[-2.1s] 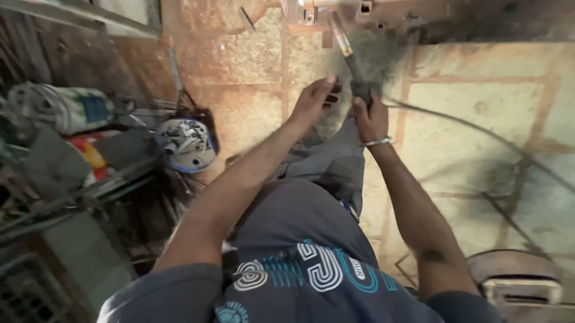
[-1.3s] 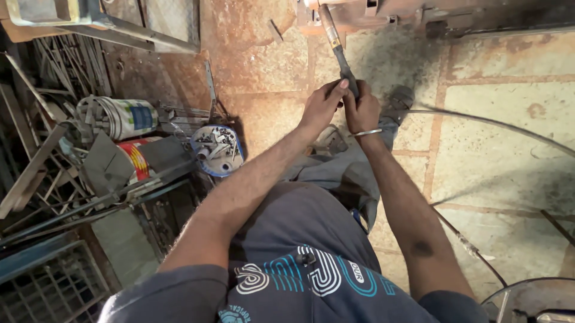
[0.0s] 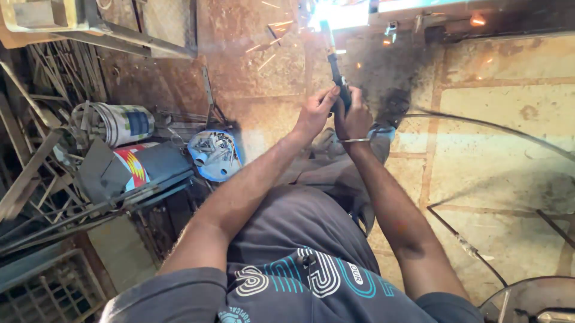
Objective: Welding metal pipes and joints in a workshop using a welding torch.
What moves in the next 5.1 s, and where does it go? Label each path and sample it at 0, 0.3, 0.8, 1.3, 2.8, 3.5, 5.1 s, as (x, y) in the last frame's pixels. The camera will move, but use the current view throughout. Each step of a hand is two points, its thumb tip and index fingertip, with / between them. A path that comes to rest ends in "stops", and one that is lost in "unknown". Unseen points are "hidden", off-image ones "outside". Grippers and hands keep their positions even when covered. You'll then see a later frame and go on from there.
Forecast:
welding torch with black handle: (339, 79) (337, 74) (340, 77) (400, 95) outside (282, 34) outside
left hand: (335, 89)/(343, 96) (334, 86)/(343, 93) (338, 88)/(344, 90) (336, 81)/(334, 77) (270, 67)/(263, 59) (292, 28)/(260, 41) (268, 93)/(265, 97)
right hand: (336, 93)/(348, 88) (337, 89)/(346, 82) (339, 91)/(345, 92) (396, 110)/(398, 106) outside (284, 37)/(309, 33) outside/(297, 7)

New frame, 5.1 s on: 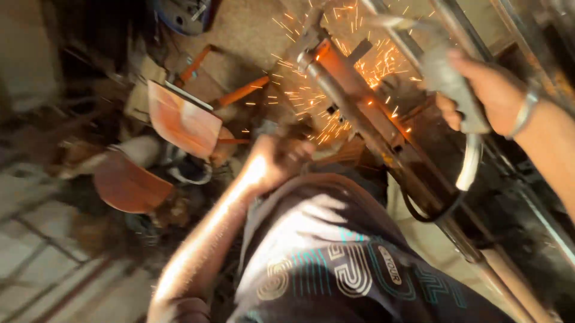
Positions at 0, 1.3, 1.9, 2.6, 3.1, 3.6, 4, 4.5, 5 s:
welding torch with black handle: (442, 67) hidden (362, 216) (473, 121) (473, 110) (484, 97) (478, 96) stops
left hand: (311, 149)/(306, 127) outside outside unknown
right hand: (455, 60)/(431, 94) (367, 238)/(356, 240) (365, 221)/(349, 211) (461, 126)/(450, 132) (459, 114)/(446, 111) (475, 99)/(455, 102) (472, 95)/(451, 99) stops

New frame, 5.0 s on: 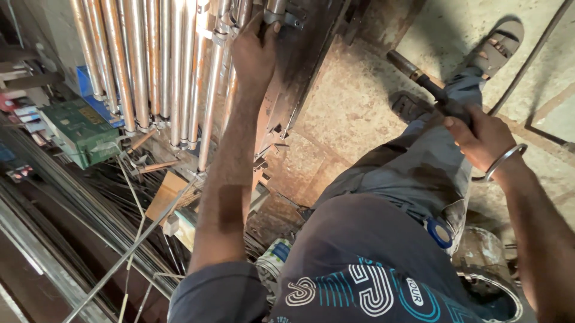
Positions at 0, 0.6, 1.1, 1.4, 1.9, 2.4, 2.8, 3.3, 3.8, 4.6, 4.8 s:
welding torch with black handle: (447, 105) (444, 109) (442, 109) (444, 109) (451, 108) (458, 108) (457, 108) (455, 110) (443, 102) (409, 95) (428, 93)
metal pipe clamp ring with tab: (281, 18) (275, 21) (275, 20) (277, 21) (266, 35) (266, 40) (263, 41) (263, 42) (270, 49) (271, 57) (270, 58)
left hand: (275, 23)/(262, 11) (278, 24)/(263, 22) (274, 19)/(257, 8) (270, 23)/(255, 10) (253, 45)/(250, 42) (255, 48)/(250, 42) (254, 49)/(250, 45) (254, 45)/(250, 47) (263, 51)/(258, 54) (263, 62)/(259, 65) (263, 64)/(258, 66)
right hand: (446, 121)/(459, 126) (445, 125)/(460, 126) (438, 124)/(452, 123) (441, 125)/(453, 120) (448, 127)/(465, 121) (453, 126)/(470, 125) (451, 127)/(469, 120) (447, 129)/(464, 123) (439, 119)/(456, 110) (413, 116)/(431, 110) (427, 113)/(442, 104)

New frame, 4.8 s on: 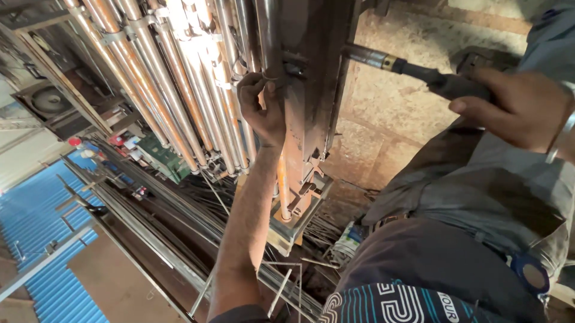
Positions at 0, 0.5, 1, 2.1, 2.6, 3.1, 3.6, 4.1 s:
welding torch with black handle: (451, 85) (453, 90) (404, 78) (409, 83) (380, 72) (385, 74) (380, 75) (384, 78)
metal pipe clamp ring with tab: (277, 78) (280, 77) (284, 75) (264, 102) (261, 96) (274, 87) (269, 91) hidden
left hand: (271, 83)/(267, 85) (273, 77)/(268, 83) (272, 81)/(268, 83) (291, 61)/(279, 65) (273, 68)/(266, 72) (283, 69)/(276, 70) (281, 72)/(274, 75) (278, 74)/(270, 65)
right hand: (452, 109)/(470, 95) (457, 116)/(475, 96) (406, 81)/(417, 107) (424, 83)/(408, 102) (392, 67)/(383, 94) stops

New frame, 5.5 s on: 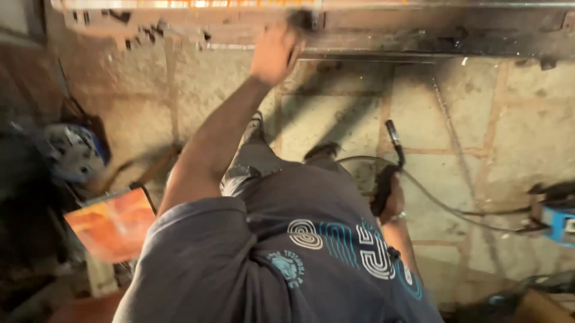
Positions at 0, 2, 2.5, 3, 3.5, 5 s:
welding torch with black handle: (389, 175) (358, 28) (417, 58) (455, 67) (463, 71) (492, 37)
left hand: (299, 48)/(293, 35) (278, 202)/(279, 204) (293, 213)/(295, 217) (293, 216)/(294, 217) (298, 220)/(300, 220) (296, 209)/(296, 214)
right hand: (400, 173)/(380, 178) (346, 30)/(372, 41) (413, 56)/(447, 46) (450, 60)/(494, 48) (453, 63)/(503, 47) (491, 44)/(526, 41)

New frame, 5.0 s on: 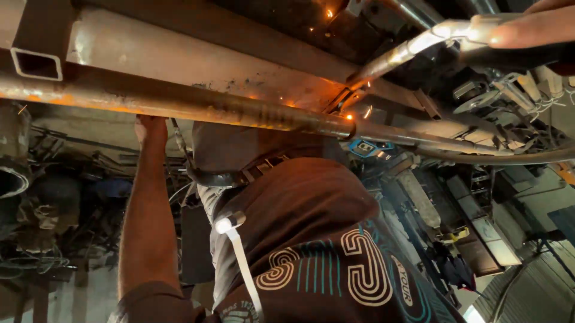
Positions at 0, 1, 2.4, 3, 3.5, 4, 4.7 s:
welding torch with black handle: (485, 40) (477, 80) (404, 126) (345, 129) (382, 154) (398, 124) (428, 66)
left hand: (162, 105)/(159, 108) (154, 96)/(152, 94) outside outside outside (460, 46)/(467, 27) outside
right hand: (485, 61)/(492, 61) (491, 87)/(497, 85) (401, 142)/(388, 129) (347, 139)/(334, 122) (375, 166)/(368, 160) (381, 161)/(371, 164) (425, 76)/(424, 68)

